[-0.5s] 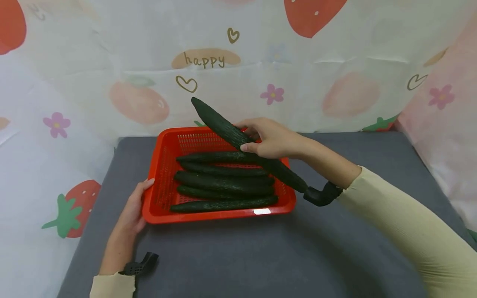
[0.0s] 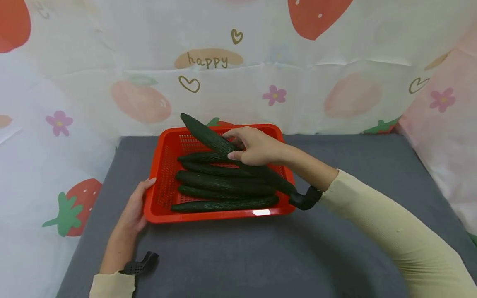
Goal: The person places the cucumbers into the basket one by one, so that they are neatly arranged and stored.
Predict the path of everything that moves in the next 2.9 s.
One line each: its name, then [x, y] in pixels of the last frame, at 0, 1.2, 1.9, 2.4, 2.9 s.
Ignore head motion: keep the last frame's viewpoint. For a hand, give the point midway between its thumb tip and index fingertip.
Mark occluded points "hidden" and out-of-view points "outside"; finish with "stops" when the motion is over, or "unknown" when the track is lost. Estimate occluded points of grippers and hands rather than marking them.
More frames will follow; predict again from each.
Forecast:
long dark green cucumber: [237, 156] [230, 174] stops
right hand: [224, 147] [227, 155] [248, 150] [267, 157] unknown

